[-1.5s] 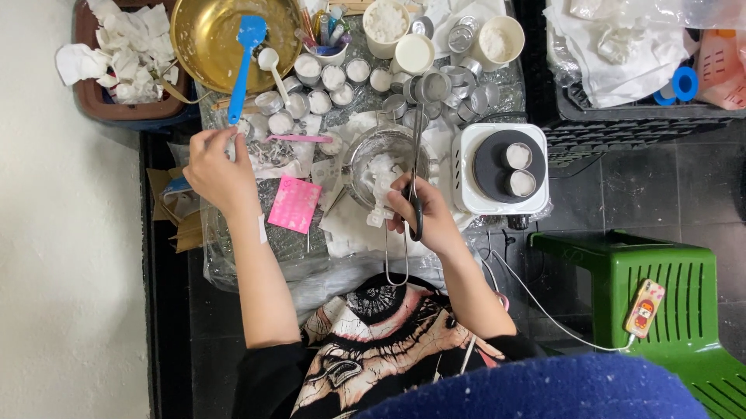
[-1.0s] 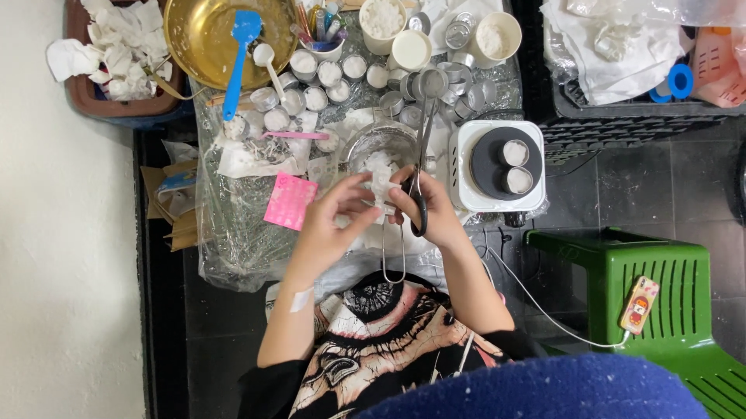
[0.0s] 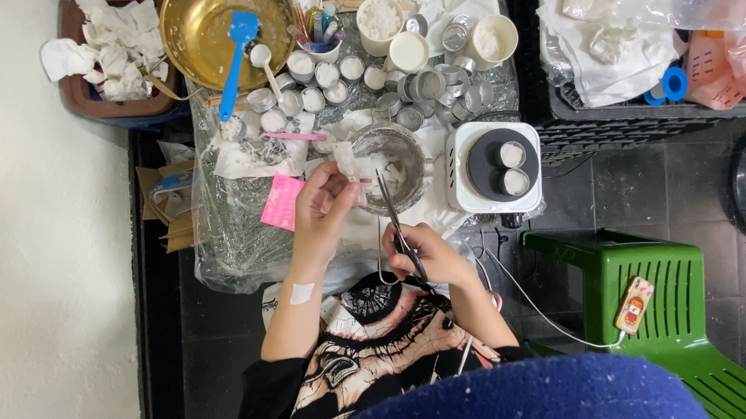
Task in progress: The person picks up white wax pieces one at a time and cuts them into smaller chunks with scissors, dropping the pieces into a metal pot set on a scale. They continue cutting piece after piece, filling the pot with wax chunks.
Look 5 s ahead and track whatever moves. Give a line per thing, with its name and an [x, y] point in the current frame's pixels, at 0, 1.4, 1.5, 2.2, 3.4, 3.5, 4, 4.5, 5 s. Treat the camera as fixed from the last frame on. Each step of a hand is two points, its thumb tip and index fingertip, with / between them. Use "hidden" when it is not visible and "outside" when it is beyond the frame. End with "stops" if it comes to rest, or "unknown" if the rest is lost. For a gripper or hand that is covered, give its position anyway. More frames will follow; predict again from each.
black-handled scissors: [395, 223] [396, 226] [396, 226] [398, 224] [401, 236] [401, 236] [402, 237] [403, 239] [406, 251]
large flat white wax piece: [354, 166] [366, 173] [366, 173] [365, 173] [367, 190] [367, 191] [370, 187] [373, 189] [371, 200]
left hand: [355, 187]/[352, 169] [367, 189]/[364, 189] [368, 190]/[365, 189] [366, 188]/[368, 179] [363, 198]/[358, 195] [364, 199]/[359, 195] [361, 195]/[364, 185] [361, 200]/[365, 196] [357, 213]/[360, 205]
right hand: [389, 261]/[396, 258] [389, 264]/[396, 253] [386, 262]/[398, 255] [386, 260]/[403, 252] [401, 279]/[415, 261] [400, 278]/[414, 262] [405, 279]/[416, 264] [409, 280]/[423, 269] [430, 289]/[427, 280]

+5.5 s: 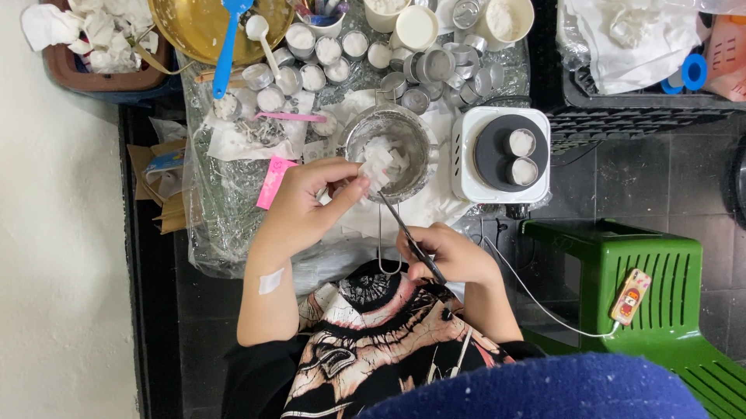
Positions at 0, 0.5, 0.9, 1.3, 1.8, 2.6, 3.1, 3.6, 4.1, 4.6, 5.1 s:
black-handled scissors: [406, 232] [408, 232] [410, 236] [409, 232] [407, 230] [408, 228] [407, 226] [399, 234] [400, 235] [400, 235] [473, 194]
large flat white wax piece: [374, 176] [376, 180] [376, 179] [376, 177] [375, 175] [380, 181] [378, 180] [372, 182] stops
right hand: [408, 279]/[412, 259] [395, 267]/[413, 246] [399, 270]/[415, 251] [399, 265]/[413, 245] [397, 268]/[413, 247] [398, 265]/[413, 247] [395, 258]/[414, 242] [382, 264]/[396, 246] [383, 262]/[400, 251] [385, 266]/[395, 249] [431, 214]/[442, 202]

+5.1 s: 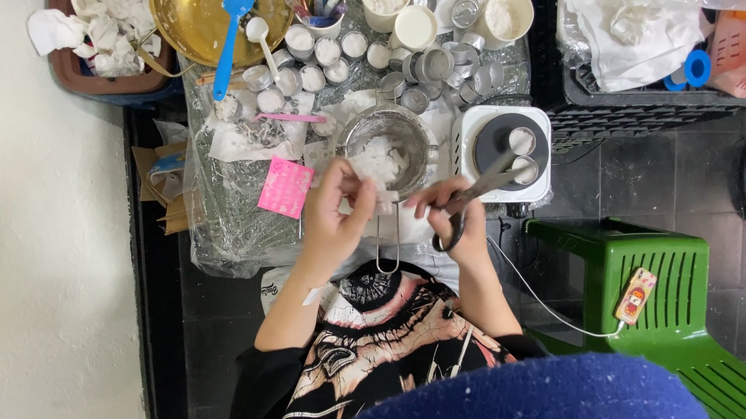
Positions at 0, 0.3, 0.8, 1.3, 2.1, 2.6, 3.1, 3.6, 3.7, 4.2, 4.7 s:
black-handled scissors: [472, 193] [477, 176] [448, 157] [478, 184] [488, 177] [479, 163] [450, 165] [447, 182] [417, 209] [401, 227] [403, 229]
large flat white wax piece: [373, 186] [391, 192] [397, 199] [394, 195] [344, 187] [282, 158] stops
small white wax chip: hidden hidden hidden hidden [423, 187] [416, 181] [399, 199] [385, 192] [380, 186] stops
left hand: [371, 181]/[366, 180] [389, 195]/[382, 190] [395, 204]/[393, 182] [388, 199]/[390, 188] [337, 185]/[348, 193] [289, 169]/[266, 158] [390, 204]/[408, 183] [384, 202]/[378, 189] [382, 196]/[373, 186] [377, 191]/[367, 178] [377, 190]/[367, 179]
right hand: [430, 214]/[441, 202] [415, 196]/[443, 184] [414, 192]/[425, 182] [407, 197]/[442, 181] [422, 190]/[457, 177] [418, 188]/[447, 170] [403, 203]/[423, 184] [447, 213]/[420, 195] [424, 248]/[402, 236] [396, 270]/[404, 260] [395, 269]/[407, 257]

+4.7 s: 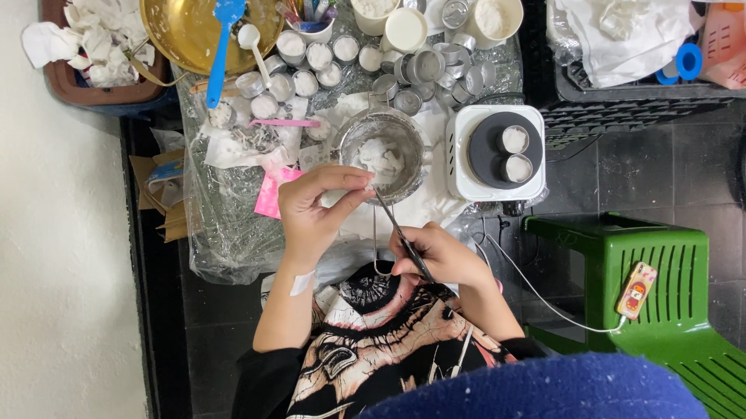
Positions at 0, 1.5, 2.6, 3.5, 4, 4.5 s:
black-handled scissors: [399, 232] [410, 232] [401, 219] [401, 220] [401, 214] [434, 196]
small white wax chip: [369, 186] [374, 195] [383, 181] [382, 182] [381, 180] [385, 185]
left hand: [371, 193]/[361, 183] [372, 201]/[371, 186] [381, 194]/[376, 178] [379, 189]/[376, 178] [380, 188]/[372, 175] [384, 193]/[375, 182]
right hand: [392, 272]/[403, 259] [402, 267]/[418, 250] [402, 266]/[400, 252] [398, 268]/[403, 252] [403, 265]/[401, 248] [407, 210]/[401, 206]

